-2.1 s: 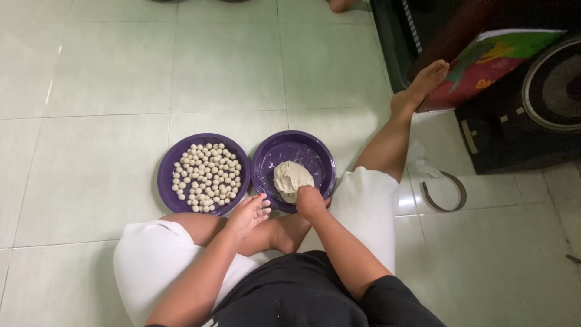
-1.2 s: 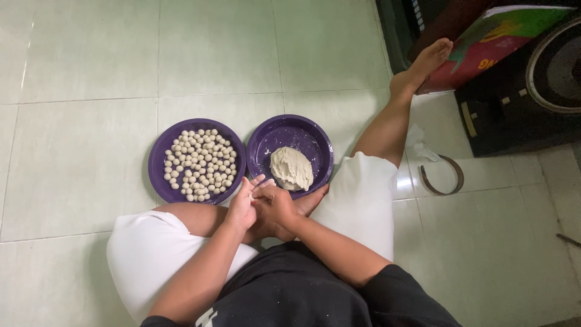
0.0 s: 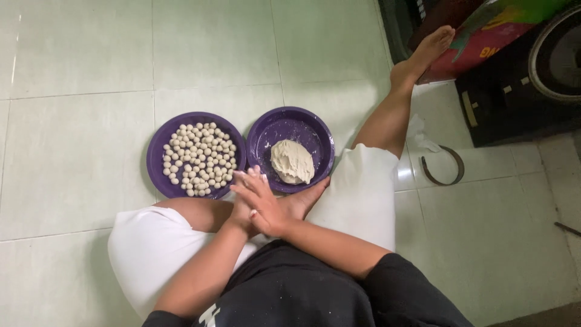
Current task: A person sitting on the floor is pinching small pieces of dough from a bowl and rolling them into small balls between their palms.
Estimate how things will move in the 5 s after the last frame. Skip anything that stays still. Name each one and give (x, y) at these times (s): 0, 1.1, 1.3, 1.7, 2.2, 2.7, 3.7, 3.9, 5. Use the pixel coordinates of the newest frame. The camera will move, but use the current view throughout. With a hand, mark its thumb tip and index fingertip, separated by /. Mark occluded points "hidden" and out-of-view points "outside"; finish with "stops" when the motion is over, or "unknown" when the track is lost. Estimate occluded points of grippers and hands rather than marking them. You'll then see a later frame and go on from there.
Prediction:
left hand: (248, 168)/(256, 155) (257, 170)/(246, 157) (255, 173)/(232, 165) (242, 182)/(251, 163) (249, 188)/(254, 167) (238, 176)/(250, 162) (244, 186)/(251, 162) (251, 183)/(256, 161) (247, 186)/(251, 162)
right hand: (250, 218)/(231, 186) (254, 199)/(242, 173) (258, 178)/(254, 163) (269, 184)/(253, 163) (271, 183)/(257, 160) (261, 192)/(249, 165) (256, 195)/(248, 165) (253, 196)/(245, 167) (248, 200)/(242, 171)

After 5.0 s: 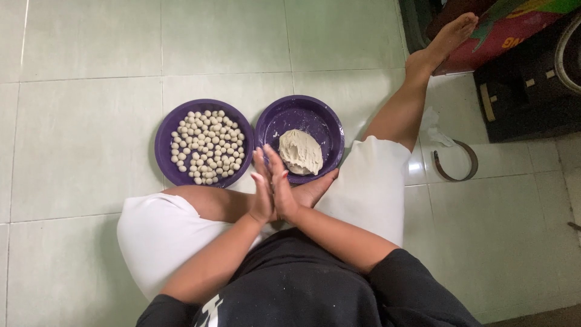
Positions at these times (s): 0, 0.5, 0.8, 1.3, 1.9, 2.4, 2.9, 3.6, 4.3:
left hand: (253, 176)/(258, 151) (248, 173)/(254, 148) (254, 166)/(260, 151) (196, 138)/(208, 142) (155, 144)/(162, 141) (171, 141)/(177, 141) (176, 143)/(182, 142) (182, 142)/(186, 143) (189, 145)/(193, 146)
right hand: (254, 190)/(248, 160) (251, 194)/(245, 164) (253, 191)/(247, 162) (286, 154)/(280, 138) (311, 143)/(313, 134) (287, 170)/(292, 156) (292, 163)/(293, 160) (296, 165)/(296, 160) (296, 165)/(297, 156)

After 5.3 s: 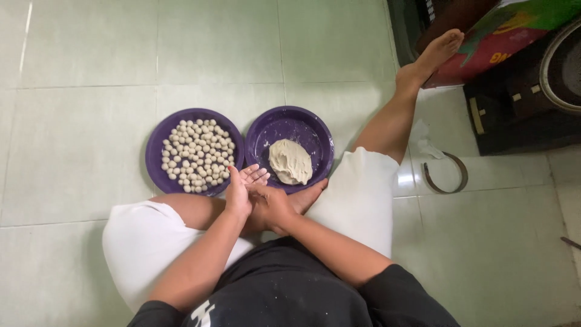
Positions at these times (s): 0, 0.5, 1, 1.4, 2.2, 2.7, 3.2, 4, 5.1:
left hand: (229, 166)/(257, 165) (252, 181)/(243, 163) (241, 156)/(272, 169) (248, 175)/(260, 154) unknown
right hand: (251, 199)/(245, 190) (253, 185)/(245, 169) (263, 184)/(249, 158) (275, 192)/(253, 158) (286, 171)/(266, 149) (279, 183)/(255, 158) (277, 192)/(252, 168) (284, 185)/(262, 164) (284, 184)/(259, 152)

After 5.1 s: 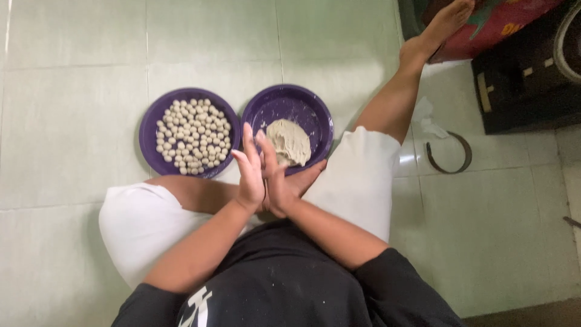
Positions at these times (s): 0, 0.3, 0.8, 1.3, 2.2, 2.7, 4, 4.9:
small dough piece: hidden hidden hidden hidden hidden hidden (286, 145) (268, 158)
right hand: (275, 162)/(250, 128) (288, 155)/(260, 122) (275, 156)/(256, 131) (293, 152)/(273, 127) (262, 174)/(248, 137) (283, 136)/(287, 125) (283, 144)/(284, 142) (265, 166)/(266, 160)

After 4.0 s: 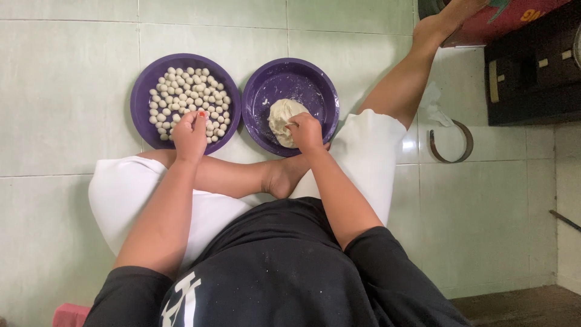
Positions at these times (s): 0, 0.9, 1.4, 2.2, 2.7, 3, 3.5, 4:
small dough piece: (290, 126) (276, 139) (271, 147) (270, 148) (271, 148) (267, 147) (264, 144) (264, 144)
left hand: (202, 114)/(205, 113) (272, 136)/(275, 132) (269, 145)/(271, 142) (271, 146)/(270, 142) (268, 146)/(269, 142) (265, 144)/(266, 138) (261, 139)/(263, 134) (263, 138)/(264, 132)
right hand: (288, 125)/(289, 122) (272, 147)/(273, 141) (272, 152)/(274, 142) (272, 151)/(271, 144) (278, 144)/(277, 139) (292, 128)/(295, 120) (283, 140)/(284, 128) (265, 149)/(265, 141)

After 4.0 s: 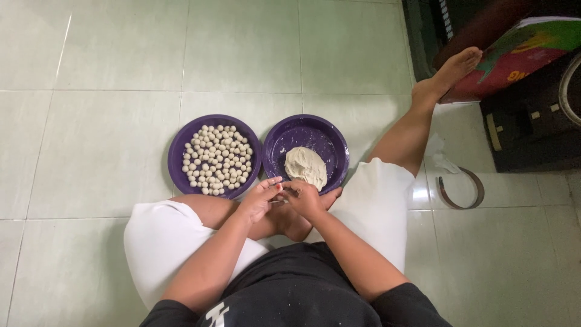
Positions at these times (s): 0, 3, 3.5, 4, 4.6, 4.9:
left hand: (279, 183)/(280, 178) (269, 196)/(264, 176) (258, 170)/(285, 181) (256, 172)/(287, 174) (258, 181)/(280, 175) (259, 188)/(275, 174)
right hand: (281, 193)/(281, 185) (271, 204)/(264, 174) (268, 201)/(265, 174) (279, 189)/(269, 164) (284, 187)/(274, 167) (290, 194)/(280, 168)

